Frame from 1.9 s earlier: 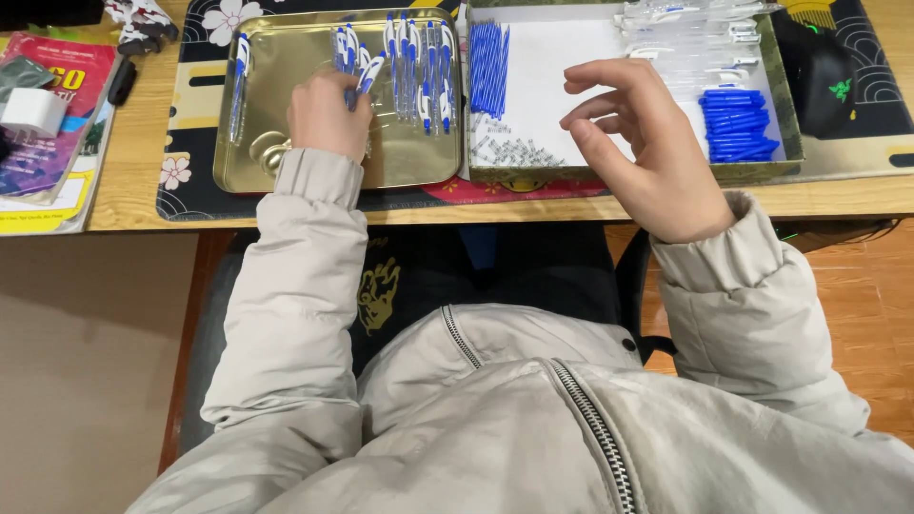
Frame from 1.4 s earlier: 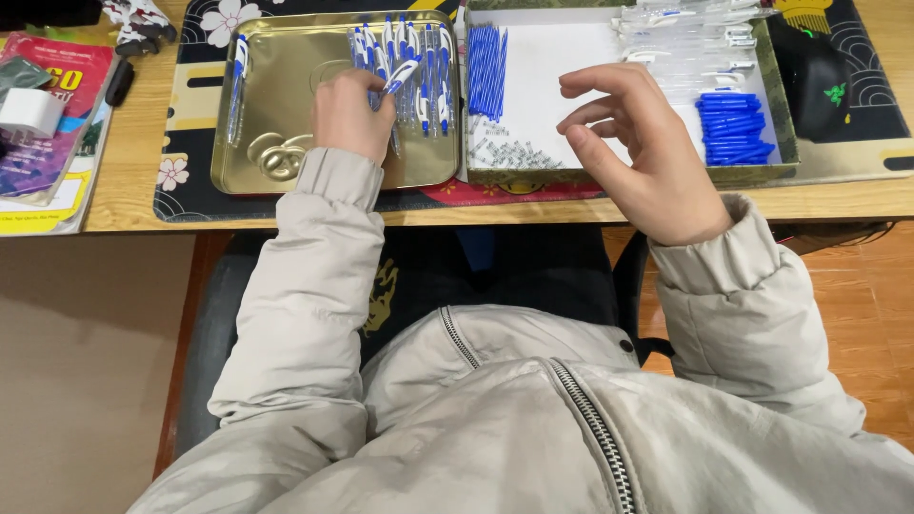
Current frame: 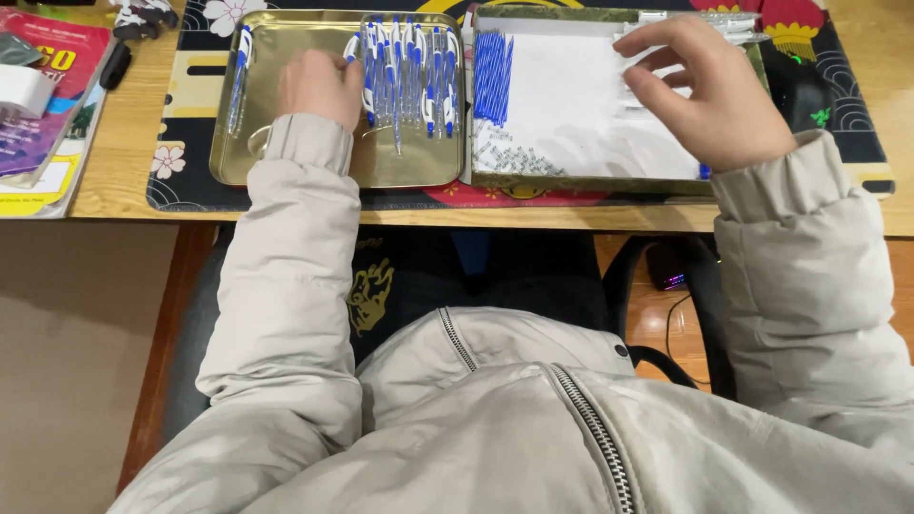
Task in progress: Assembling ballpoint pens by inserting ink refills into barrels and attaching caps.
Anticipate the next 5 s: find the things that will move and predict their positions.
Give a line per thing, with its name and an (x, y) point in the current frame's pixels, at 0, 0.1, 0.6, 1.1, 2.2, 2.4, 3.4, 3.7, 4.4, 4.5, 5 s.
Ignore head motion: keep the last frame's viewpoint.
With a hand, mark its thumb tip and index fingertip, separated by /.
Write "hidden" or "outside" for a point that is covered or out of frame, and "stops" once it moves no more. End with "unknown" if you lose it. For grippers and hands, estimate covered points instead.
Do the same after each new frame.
clear pen barrel with white clip: hidden hidden hidden hidden hidden (548, 48) (476, 146) (473, 141) (479, 158) stops
left hand: (355, 65)/(360, 95) (366, 65)/(365, 96) (364, 65)/(352, 65) (368, 63)/(354, 57) (408, 15)/(428, 1) (516, 54)/(519, 13) (477, 165)/(486, 142) (473, 162)/(480, 138) (479, 174)/(485, 151) stops
right hand: (634, 75)/(622, 51) (647, 42)/(634, 33) (617, 80)/(611, 48) (647, 52)/(663, 23) unknown

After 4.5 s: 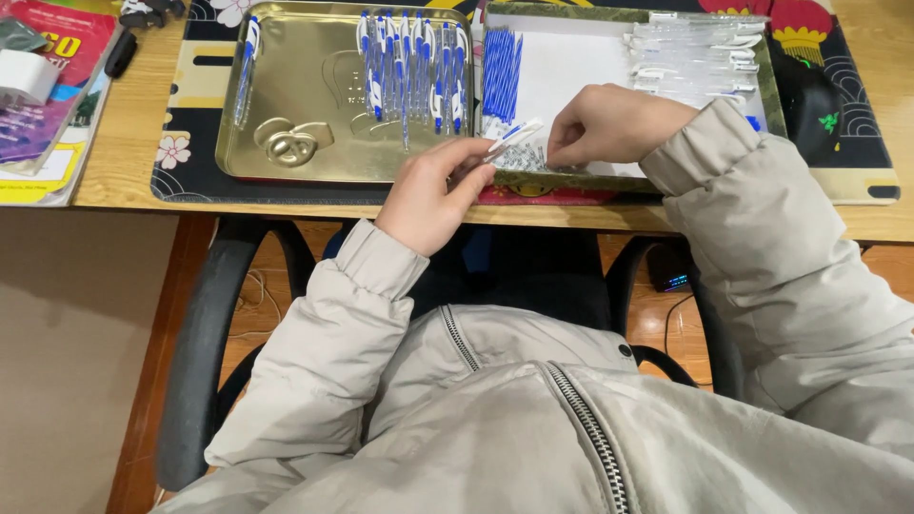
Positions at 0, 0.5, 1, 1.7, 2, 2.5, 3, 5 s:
clear pen barrel with white clip: (490, 153) (494, 153) (497, 155) (495, 154) (492, 152) (504, 157) (569, 172) (566, 200)
small metal spring: hidden (550, 167) (544, 120) (537, 110) (532, 123) hidden hidden hidden
left hand: (490, 169)/(497, 147) (491, 169)/(499, 148) (487, 174)/(511, 139) (496, 166)/(514, 142) (492, 161)/(509, 137) (503, 166)/(523, 138) (495, 247)/(502, 258) (475, 301)/(472, 299)
right hand: (550, 162)/(555, 167) (556, 164)/(568, 168) (548, 122)/(546, 118) (543, 113)/(530, 113) (540, 126)/(530, 122) (543, 140)/(531, 134) (613, 124)/(613, 129) (608, 154)/(608, 158)

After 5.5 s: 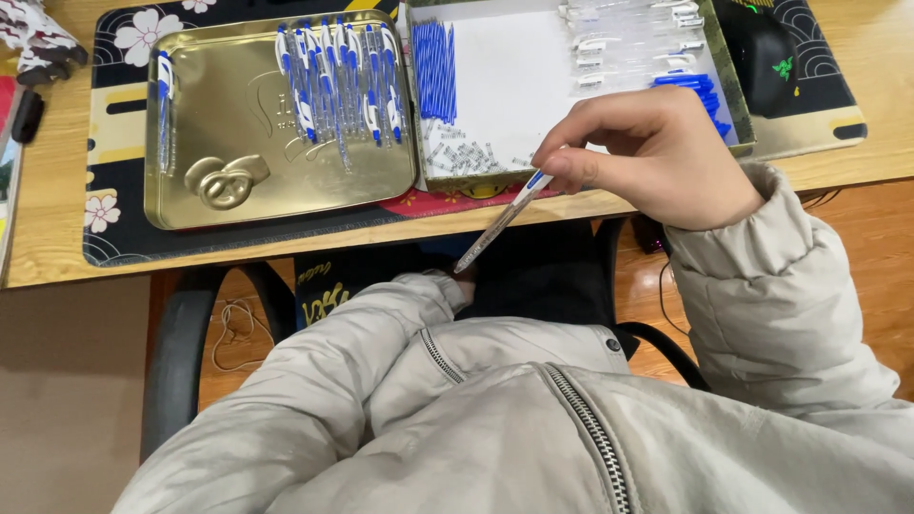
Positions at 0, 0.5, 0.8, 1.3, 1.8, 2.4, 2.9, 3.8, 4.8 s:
clear pen barrel with white clip: (506, 216) (503, 220) (506, 227) (646, 0) (631, 21) (598, 34) (530, 98) (443, 100) (450, 108)
small metal spring: hidden hidden hidden (491, 306) (494, 100) hidden hidden hidden hidden
left hand: (483, 302)/(477, 301) (493, 297)/(486, 296) (484, 293)/(477, 293) (484, 302)/(467, 304) (487, 111)/(475, 109) (457, 137)/(447, 138) (484, 73)/(479, 65) (450, 110)/(451, 55) (457, 116)/(462, 64)
right hand: (541, 161)/(544, 166) (539, 164)/(539, 167) (549, 164)/(549, 165) outside outside outside (572, 11)/(579, 33) (491, 94)/(513, 101) (485, 98)/(500, 106)

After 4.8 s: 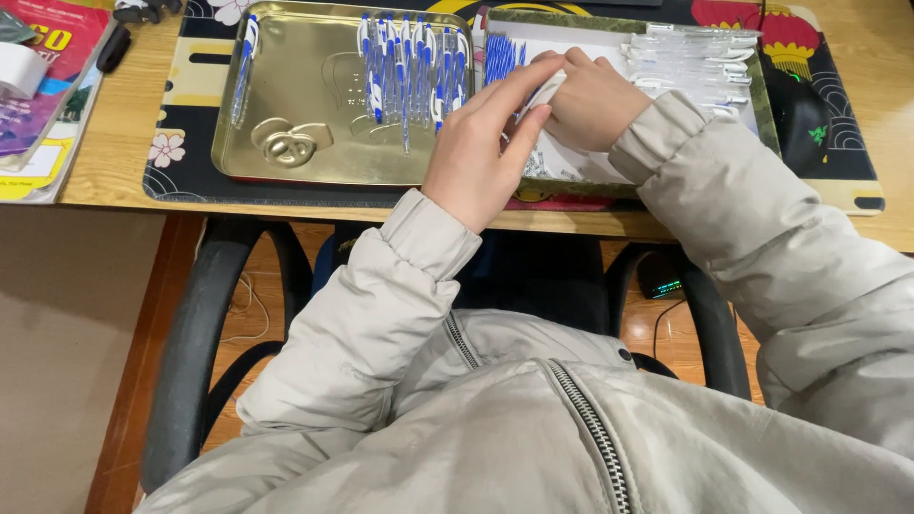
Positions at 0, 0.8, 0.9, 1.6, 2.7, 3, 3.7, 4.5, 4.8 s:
clear pen barrel with white clip: (538, 97) (536, 98) (532, 98) (514, 91) (514, 111) (508, 114) (516, 116) (551, 148) (543, 155)
thin blue ink refill: hidden hidden hidden (557, 22) (595, 61) hidden hidden hidden hidden
blue plastic pen cap: hidden hidden hidden hidden hidden hidden (710, 143) (629, 111) (618, 118)
left hand: (543, 105)/(559, 60) (543, 108)/(559, 62) (539, 106)/(557, 61) (522, 96)/(542, 65) (540, 102)/(544, 89) (540, 104)/(542, 96) (547, 108)/(552, 103) (589, 141)/(593, 130) (585, 142)/(593, 135)
right hand: (543, 108)/(554, 119) (546, 101)/(553, 106) (548, 104)/(572, 112) (569, 58)/(568, 51) (570, 93)/(561, 78) (686, 146)/(690, 141) (715, 150)/(716, 148) (653, 96)/(652, 89) (635, 110)/(635, 97)

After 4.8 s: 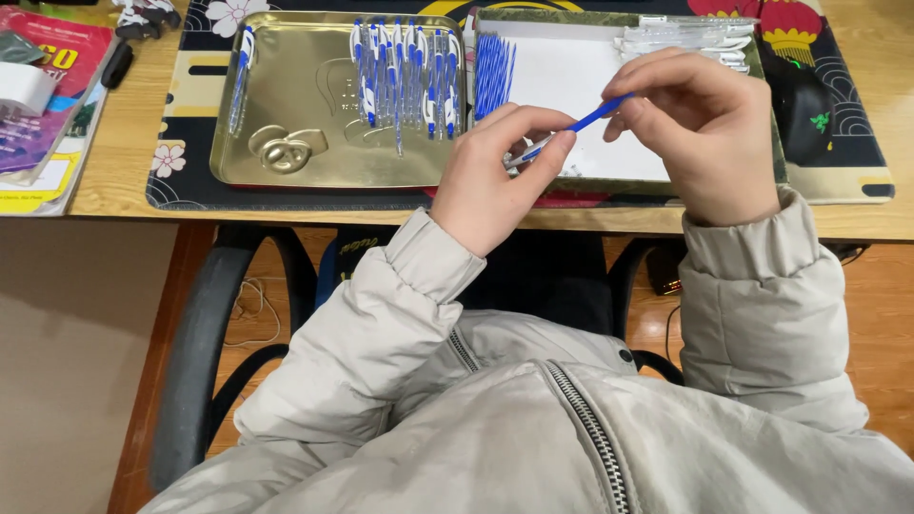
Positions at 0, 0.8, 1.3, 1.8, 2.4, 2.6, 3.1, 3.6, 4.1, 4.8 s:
clear pen barrel with white clip: (527, 153) (527, 150) (523, 143) (553, 124) (586, 139) (586, 149) (523, 97) (269, 43) (291, 67) (345, 49)
blue plastic pen cap: (600, 113) (571, 129) (587, 116) (602, 103) (635, 133) (637, 145) (565, 73) (273, 12) (296, 44) (345, 33)
left hand: (567, 139)/(576, 131) (568, 144)/(566, 125) (556, 135)/(561, 131) (545, 139)/(549, 120) (572, 160)/(573, 138) (578, 162)/(579, 138) (505, 117)/(506, 99) (250, 68)/(259, 53) (276, 81)/(281, 80) (350, 76)/(349, 68)
right hand: (616, 104)/(616, 91) (579, 135)/(570, 120) (568, 153)/(547, 118) (631, 102)/(623, 76) (690, 100)/outside (669, 104)/(702, 1) (668, 92)/(693, 6) (649, 95)/(677, 26) (631, 105)/(644, 45) (666, 66)/(657, 55)

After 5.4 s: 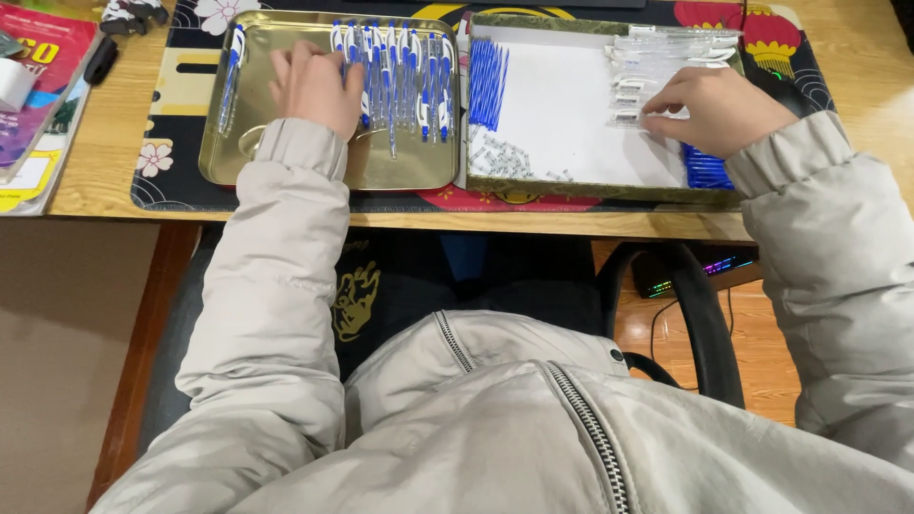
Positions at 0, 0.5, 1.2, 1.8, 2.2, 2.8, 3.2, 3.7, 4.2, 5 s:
clear pen barrel with white clip: (650, 119) (650, 119) (657, 118) (663, 120) (645, 67) (496, 124) hidden hidden hidden hidden
left hand: (358, 67)/(348, 81) (358, 65)/(338, 51) (360, 58)/(338, 44) (399, 49)/(390, 28) (538, 102)/(541, 62) (466, 149)/(463, 127) (507, 228)/(519, 226) (462, 260)/(468, 240) (473, 259)/(477, 245) (470, 255)/(472, 245)
right hand: (647, 121)/(649, 115) (646, 123)/(651, 116) (654, 120)/(668, 120) (658, 122)/(667, 113) (646, 73)/(655, 59) (559, 119)/(544, 104) (533, 141)/(521, 118) (536, 145)/(525, 126) (526, 155)/(521, 153) (544, 132)/(539, 131)

